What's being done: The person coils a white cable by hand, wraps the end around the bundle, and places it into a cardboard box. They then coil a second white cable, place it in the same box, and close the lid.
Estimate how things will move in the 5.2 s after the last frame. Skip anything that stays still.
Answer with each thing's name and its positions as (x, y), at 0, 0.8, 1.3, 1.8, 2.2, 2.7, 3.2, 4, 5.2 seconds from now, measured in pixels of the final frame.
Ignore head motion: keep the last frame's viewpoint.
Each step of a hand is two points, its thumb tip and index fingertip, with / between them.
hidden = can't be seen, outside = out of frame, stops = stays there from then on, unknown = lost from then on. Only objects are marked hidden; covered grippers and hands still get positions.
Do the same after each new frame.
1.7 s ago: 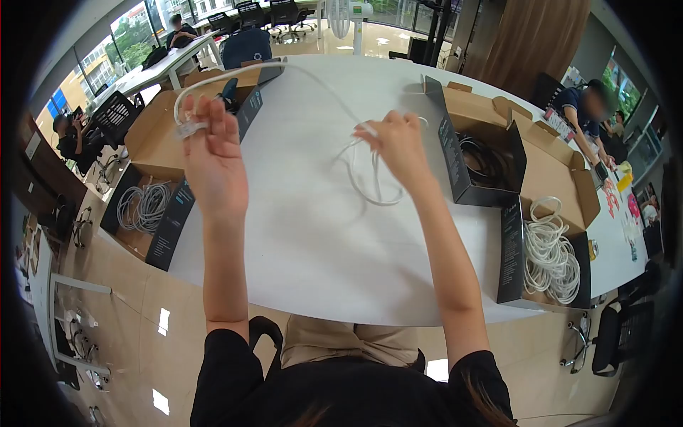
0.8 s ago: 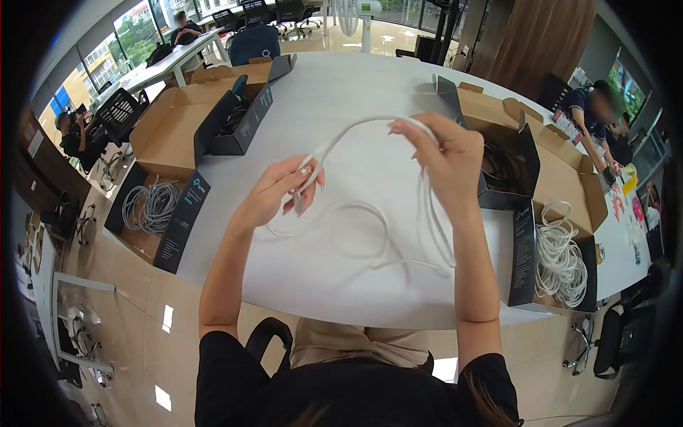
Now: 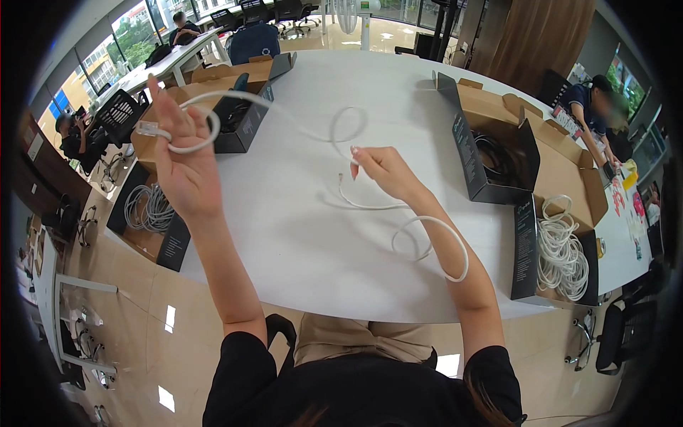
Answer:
white cable: (336, 139) (380, 113) (392, 170) (404, 173) (410, 203) (367, 231) (362, 222) (344, 235) (325, 185)
left hand: (158, 132)/(152, 93) (245, 168)/(261, 136) (284, 145)/(297, 129) (318, 153)/(338, 145) (302, 156)/(325, 165) (318, 161)/(338, 171) (294, 159)/(300, 169) (253, 167)/(264, 182) (192, 220)/(202, 242)
right hand: (356, 150)/(361, 173) (376, 135)/(369, 145) (438, 121)/(425, 106) (350, 162)/(349, 154) (326, 205)/(318, 205) (352, 216)/(351, 213) (351, 235)/(335, 228) (362, 239)/(357, 207) (409, 154)/(407, 123)

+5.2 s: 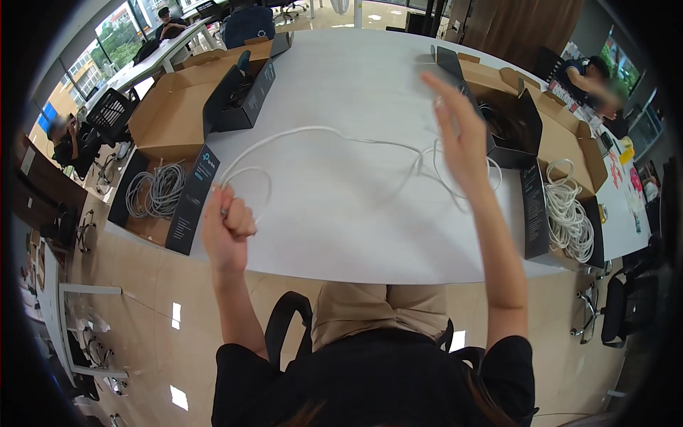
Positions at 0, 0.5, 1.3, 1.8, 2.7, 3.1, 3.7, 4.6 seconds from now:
white cable: (352, 140) (399, 206) (413, 220) (367, 221) (378, 334) (439, 301) (408, 243) (418, 214)
left hand: (211, 185)/(222, 208) (261, 204)/(295, 199) (340, 265)/(346, 271) (333, 187)/(348, 185) (305, 363)/(335, 338) (410, 297)/(399, 312) (339, 198)/(378, 228) (355, 152)/(370, 168)
right hand: (435, 107)/(432, 78) (345, 223)/(330, 202) (448, 174)/(450, 166) (367, 269)/(369, 253) (446, 314)/(443, 330) (473, 305)/(484, 275) (432, 304)/(434, 291) (538, 304)/(519, 308)

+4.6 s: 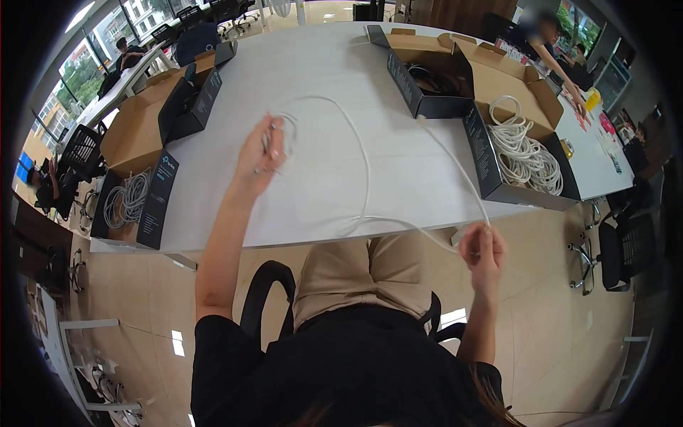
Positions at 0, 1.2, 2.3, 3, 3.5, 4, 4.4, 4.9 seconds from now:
white cable: (320, 149) (338, 197) (314, 198) (290, 315) (260, 185) (377, 280) (336, 195) (390, 210)
left hand: (267, 116)/(280, 125) (349, 179)/(350, 175) (335, 250)/(323, 206) (193, 328)/(204, 330) (230, 164)/(239, 150) (361, 314)/(366, 311) (258, 172)/(289, 169) (410, 238)/(407, 234)
right hand: (489, 226)/(470, 236) (334, 253)/(337, 257) (453, 195)/(457, 215) (559, 208)/(559, 207) (448, 249)/(428, 248) (523, 223)/(505, 224) (432, 242)/(399, 243) (413, 254)/(409, 260)

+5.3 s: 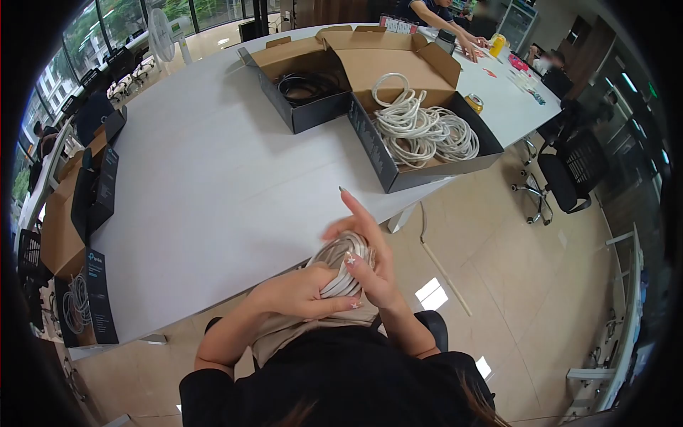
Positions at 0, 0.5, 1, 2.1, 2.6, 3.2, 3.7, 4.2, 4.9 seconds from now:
white cable: (344, 264) (431, 184) (457, 93) (453, 124) (415, 143) (306, 160) (306, 159) (306, 159) hidden
TP-Link cardboard box of white cables: (418, 121) (418, 121) (418, 121) (412, 114) (369, 130) (261, 158) (260, 168) (262, 167) (248, 181)
left hand: (356, 314)/(347, 302) (435, 192)/(423, 218) (372, 80)/(345, 62) (339, 79)/(328, 56) (284, 99)/(270, 79) (176, 141)/(170, 129) (185, 173)/(182, 161) (188, 189)/(182, 167) (170, 246)/(117, 214)
right hand: (345, 260)/(333, 222) (438, 169)/(435, 182) (453, 88)/(464, 87) (457, 121)/(454, 116) (423, 139)/(424, 141) (308, 162)/(323, 146) (326, 151)/(353, 96) (346, 140)/(362, 134) (393, 176)/(424, 142)

